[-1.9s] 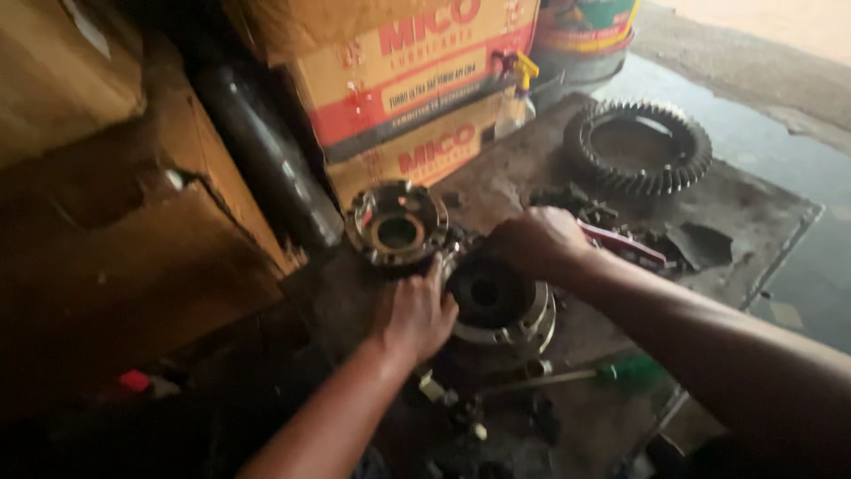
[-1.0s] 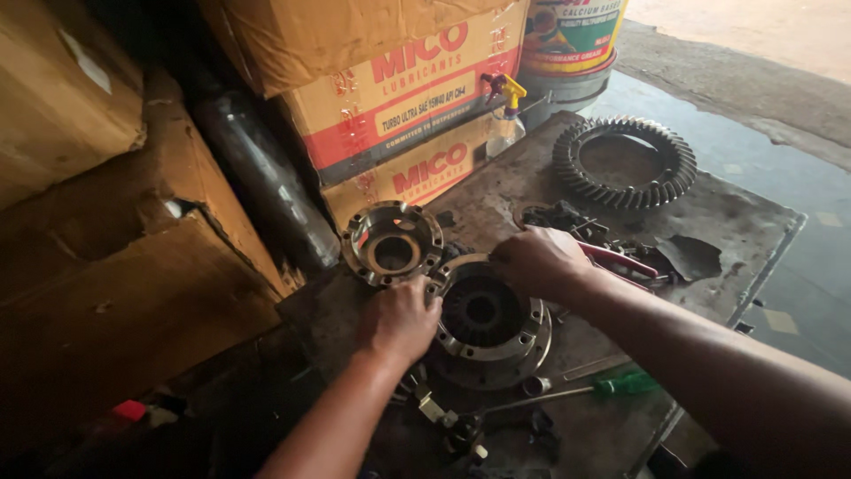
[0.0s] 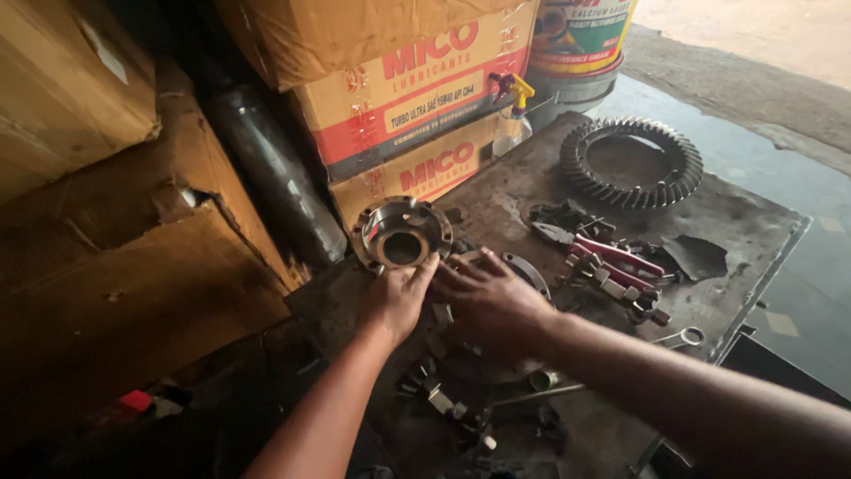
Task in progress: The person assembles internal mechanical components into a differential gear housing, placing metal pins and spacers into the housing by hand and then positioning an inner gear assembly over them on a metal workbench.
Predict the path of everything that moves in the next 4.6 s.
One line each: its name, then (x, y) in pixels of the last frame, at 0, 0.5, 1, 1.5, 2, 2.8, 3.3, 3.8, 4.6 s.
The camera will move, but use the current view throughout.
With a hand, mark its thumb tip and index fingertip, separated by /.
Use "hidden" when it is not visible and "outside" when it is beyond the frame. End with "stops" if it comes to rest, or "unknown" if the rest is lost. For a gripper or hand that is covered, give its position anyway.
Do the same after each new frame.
left hand: (434, 256)/(430, 282) (438, 261)/(437, 275) (433, 276)/(426, 295) (424, 266)/(419, 270) (425, 270)/(416, 271) (419, 268)/(414, 277) (418, 270)/(413, 274) (423, 266)/(415, 268) (421, 263)/(416, 269)
right hand: (455, 339)/(427, 290) (471, 302)/(444, 255) (483, 287)/(457, 243) (460, 306)/(432, 278) (454, 294)/(432, 281) (456, 305)/(428, 285) (464, 309)/(429, 284) (461, 293)/(433, 280) (458, 296)/(431, 278)

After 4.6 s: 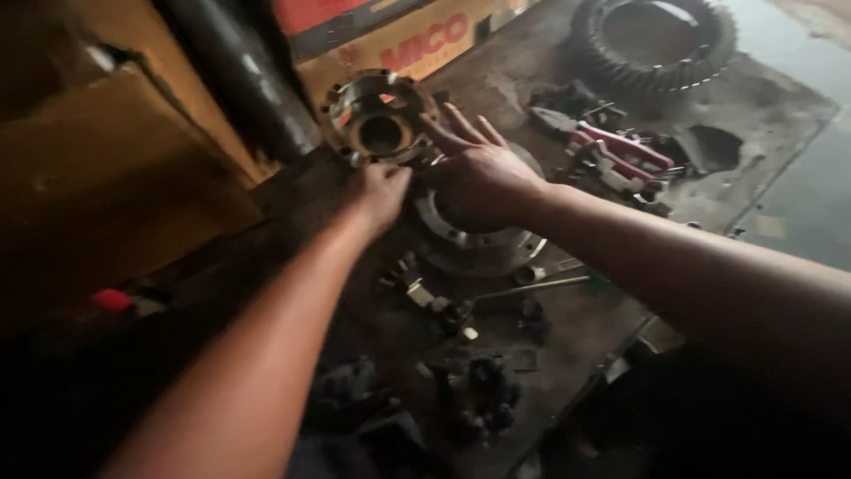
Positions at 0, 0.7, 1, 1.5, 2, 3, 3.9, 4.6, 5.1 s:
metal shaft with two small bevel gears: (431, 299) (431, 299) (431, 299) (431, 299) (431, 299) (433, 283) (485, 172) (496, 176) (489, 183)
left hand: (410, 166)/(406, 174) (408, 172)/(405, 180) (423, 193)/(408, 199) (380, 279)/(386, 244) (398, 314)/(400, 261) (402, 292)/(389, 249) (458, 211)/(433, 154) (455, 213)/(429, 177) (451, 212)/(434, 172)
right hand: (449, 200)/(420, 181) (447, 199)/(420, 185) (467, 155)/(449, 151) (579, 151)/(575, 143) (585, 205)/(578, 202) (450, 324)/(473, 292) (521, 221)/(489, 158) (556, 174)/(555, 147) (535, 214)/(545, 200)

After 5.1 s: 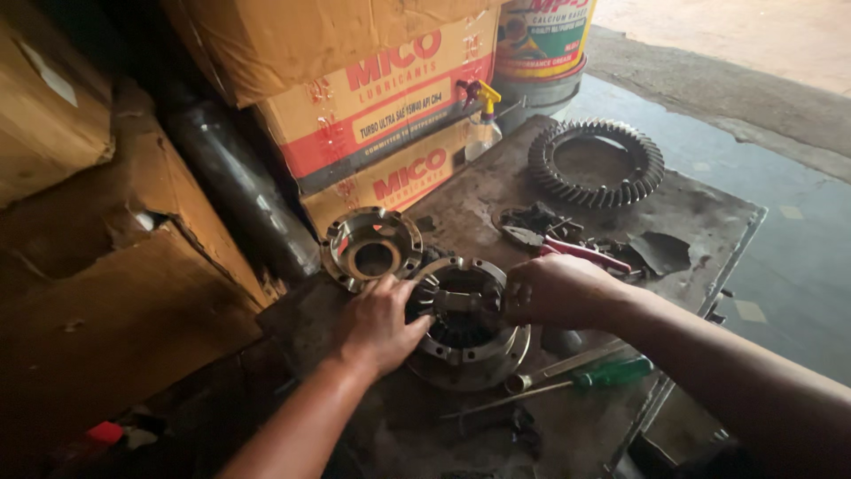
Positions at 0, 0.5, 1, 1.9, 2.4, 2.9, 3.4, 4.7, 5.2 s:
left hand: (432, 319)/(415, 283) (431, 321)/(413, 285) (402, 308)/(408, 280) (426, 311)/(428, 273) (430, 311)/(422, 278) (436, 311)/(417, 282) (432, 299)/(417, 288) (405, 306)/(398, 296) (447, 325)/(413, 268)
right hand: (506, 317)/(514, 303) (504, 312)/(506, 297) (485, 306)/(473, 270) (493, 318)/(483, 274) (500, 343)/(497, 270) (497, 310)/(490, 266) (489, 288)/(479, 249) (476, 276)/(486, 269) (481, 290)/(472, 260)

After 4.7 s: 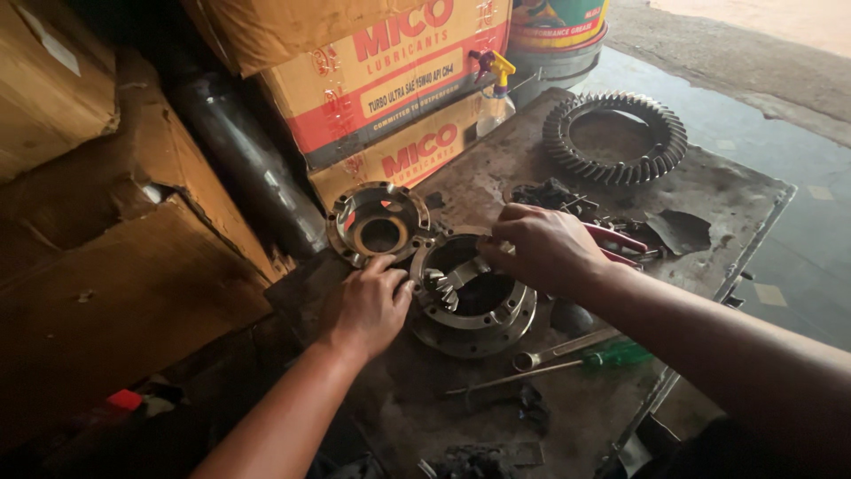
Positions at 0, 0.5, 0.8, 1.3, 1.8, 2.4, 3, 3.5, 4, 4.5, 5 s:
left hand: (411, 284)/(403, 274) (452, 303)/(419, 246) (438, 271)/(420, 256) (443, 278)/(428, 266) (453, 286)/(424, 262) (456, 301)/(418, 238) (450, 300)/(417, 243) (446, 294)/(424, 234) (446, 296)/(419, 249) stops
right hand: (482, 254)/(492, 247) (486, 268)/(479, 239) (486, 262)/(492, 242) (485, 242)/(480, 230) (486, 244)/(482, 229) (489, 247)/(493, 236) (502, 269)/(481, 232) (483, 271)/(474, 227) (494, 273)/(481, 235) stops

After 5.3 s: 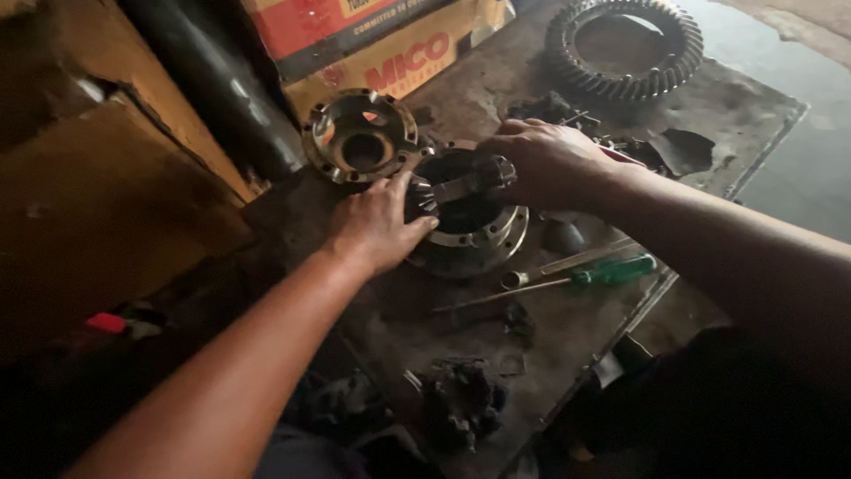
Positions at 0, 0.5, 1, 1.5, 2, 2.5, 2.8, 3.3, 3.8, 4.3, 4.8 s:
right hand: (491, 197)/(478, 164) (485, 197)/(476, 157) (491, 196)/(484, 149) (484, 196)/(481, 160) (485, 197)/(478, 148) (486, 201)/(477, 142) (484, 203)/(480, 145) (488, 196)/(477, 155) (495, 197)/(478, 157) (495, 198)/(482, 149) (489, 197)/(476, 133)

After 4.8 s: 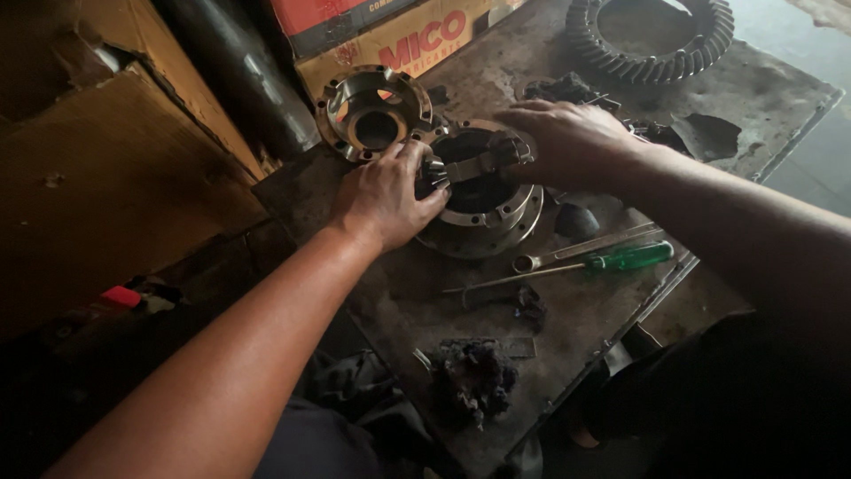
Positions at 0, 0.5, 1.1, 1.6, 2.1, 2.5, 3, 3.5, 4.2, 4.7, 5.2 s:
left hand: (443, 193)/(424, 148) (444, 194)/(425, 150) (444, 197)/(424, 155) (442, 195)/(424, 152) (445, 199)/(423, 152) (442, 198)/(421, 152) (450, 193)/(429, 142) (443, 198)/(423, 159) (457, 202)/(454, 171) (440, 174)/(425, 153) (445, 183)/(427, 160)
right hand: (507, 179)/(495, 113) (502, 178)/(494, 119) (503, 180)/(493, 131) (489, 172)/(475, 124) (467, 184)/(454, 174) (460, 182)/(446, 154) (465, 193)/(441, 159) (501, 165)/(497, 135) (502, 157)/(500, 143) (493, 171)/(499, 136) (492, 157)/(494, 130)

